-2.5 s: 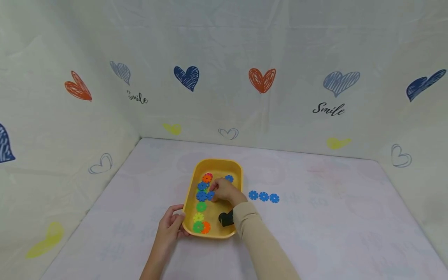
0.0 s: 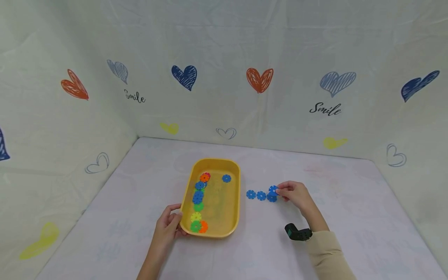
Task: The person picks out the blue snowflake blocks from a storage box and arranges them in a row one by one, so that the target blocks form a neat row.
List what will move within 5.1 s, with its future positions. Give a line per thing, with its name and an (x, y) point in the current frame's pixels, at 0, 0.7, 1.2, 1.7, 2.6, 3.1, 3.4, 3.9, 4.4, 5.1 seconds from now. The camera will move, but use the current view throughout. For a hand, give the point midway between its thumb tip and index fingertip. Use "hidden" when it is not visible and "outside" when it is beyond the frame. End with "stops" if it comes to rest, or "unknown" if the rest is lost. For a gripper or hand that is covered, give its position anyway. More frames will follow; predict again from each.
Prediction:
blue snowflake block: (273, 190) (283, 198) stops
right hand: (276, 191) (285, 197) (285, 198) (285, 199) (285, 199) (283, 190) (269, 177) (233, 175) (207, 187) (196, 198)

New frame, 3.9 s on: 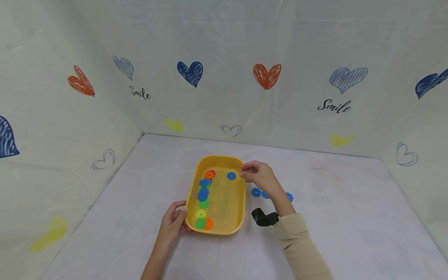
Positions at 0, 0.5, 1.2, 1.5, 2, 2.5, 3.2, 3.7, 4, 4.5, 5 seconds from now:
blue snowflake block: (202, 196) (202, 196) (202, 196) (203, 196) (202, 196) (203, 197) (203, 197) (209, 188) (219, 189) (240, 188) (256, 190)
right hand: (239, 172) (212, 185) (201, 195) (201, 196) (200, 198) (201, 199) (203, 196) (211, 188) (221, 189) (242, 188) (258, 190)

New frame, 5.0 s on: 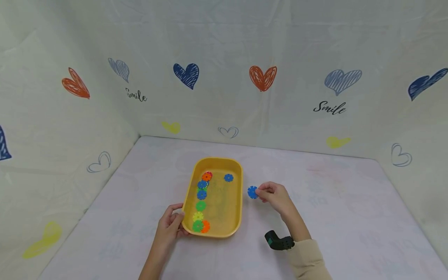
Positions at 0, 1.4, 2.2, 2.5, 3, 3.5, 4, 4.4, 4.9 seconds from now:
blue snowflake block: (253, 192) (295, 198) stops
right hand: (255, 192) (299, 199) (302, 201) (302, 201) (301, 202) (301, 203) (301, 202) (301, 202) (302, 197)

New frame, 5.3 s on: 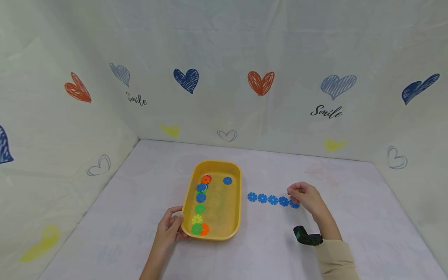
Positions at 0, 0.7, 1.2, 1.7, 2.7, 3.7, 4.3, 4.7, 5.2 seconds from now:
right hand: (289, 190) (245, 186) (217, 187) (200, 195) (197, 199) (198, 200) (199, 200) (201, 199) (205, 191)

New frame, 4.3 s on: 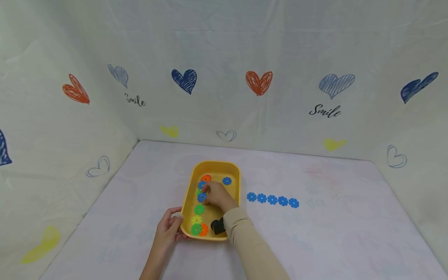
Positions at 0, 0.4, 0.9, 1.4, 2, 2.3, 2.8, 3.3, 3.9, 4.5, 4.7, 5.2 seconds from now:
blue snowflake block: (202, 198) (202, 198) (205, 192) (231, 188) (270, 192) (285, 197) (303, 203) stops
right hand: (199, 201) (201, 199) (204, 191) (232, 187) (272, 192) (288, 196) (306, 202) (311, 207) stops

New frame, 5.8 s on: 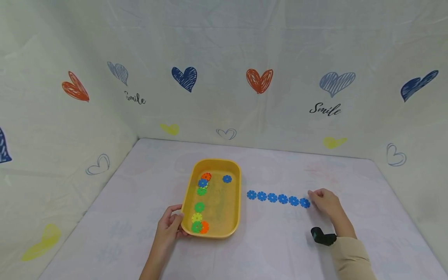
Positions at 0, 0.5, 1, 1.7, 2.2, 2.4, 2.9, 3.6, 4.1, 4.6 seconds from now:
blue snowflake block: (202, 184) (202, 184) (202, 184) (202, 184) (202, 184) (202, 184) (202, 183) (199, 189) (199, 196) (200, 196)
green snowflake block: (202, 191) (202, 191) (202, 191) (202, 191) (202, 191) (202, 191) (202, 191) (201, 198) (205, 204) (207, 205)
yellow snowflake block: (204, 187) (204, 187) (204, 187) (204, 187) (204, 187) (204, 187) (203, 189) (200, 193) (200, 200) (202, 202)
right hand: (312, 196) (292, 179) (259, 172) (216, 175) (199, 178) (198, 179) (200, 184) (196, 190) (195, 198) (197, 198)

